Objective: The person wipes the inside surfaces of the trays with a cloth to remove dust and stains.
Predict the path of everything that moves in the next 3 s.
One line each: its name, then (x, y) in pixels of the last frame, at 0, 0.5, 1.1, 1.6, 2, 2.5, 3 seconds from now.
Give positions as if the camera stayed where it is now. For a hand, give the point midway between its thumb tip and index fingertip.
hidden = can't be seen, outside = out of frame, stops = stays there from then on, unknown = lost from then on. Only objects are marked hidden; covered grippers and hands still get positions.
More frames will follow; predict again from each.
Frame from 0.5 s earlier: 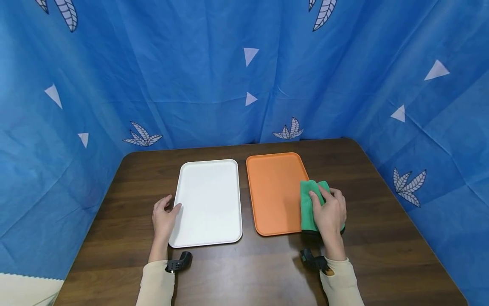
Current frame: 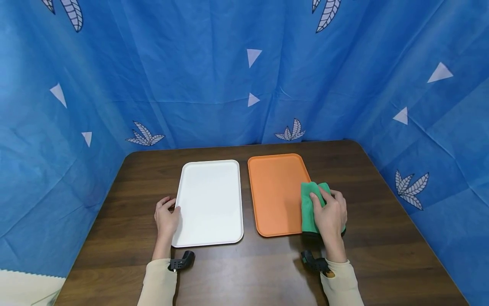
white tray: (209, 201) (211, 200) (214, 202) (216, 202) (216, 201) (215, 188) (233, 170)
green cloth with black trim: (320, 208) (320, 208) (320, 209) (320, 208) (319, 209) (320, 206) (322, 184)
left hand: (173, 205) (173, 204) (178, 199) (181, 195) (181, 193) (174, 182) (189, 164)
right hand: (317, 192) (317, 192) (316, 193) (315, 193) (316, 192) (317, 190) (320, 167)

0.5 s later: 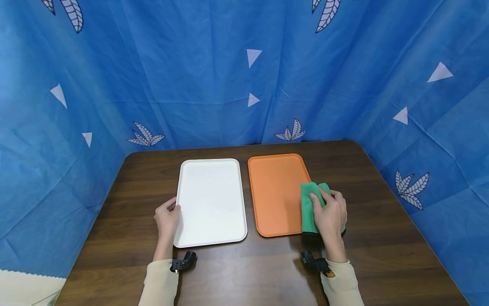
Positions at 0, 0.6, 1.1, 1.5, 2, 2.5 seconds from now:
white tray: (211, 201) (214, 202) (216, 202) (216, 201) (215, 188) (233, 170)
green cloth with black trim: (320, 208) (321, 209) (320, 208) (319, 209) (320, 206) (322, 183)
left hand: (173, 204) (179, 199) (181, 195) (181, 193) (174, 182) (189, 164)
right hand: (317, 192) (316, 192) (316, 193) (316, 192) (317, 190) (320, 167)

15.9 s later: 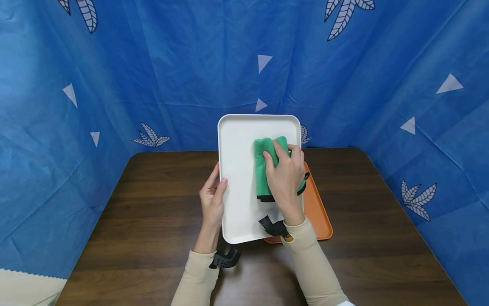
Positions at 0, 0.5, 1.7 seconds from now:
green cloth with black trim: (276, 168) (258, 171) (256, 174)
right hand: (268, 145) (248, 148) (246, 152)

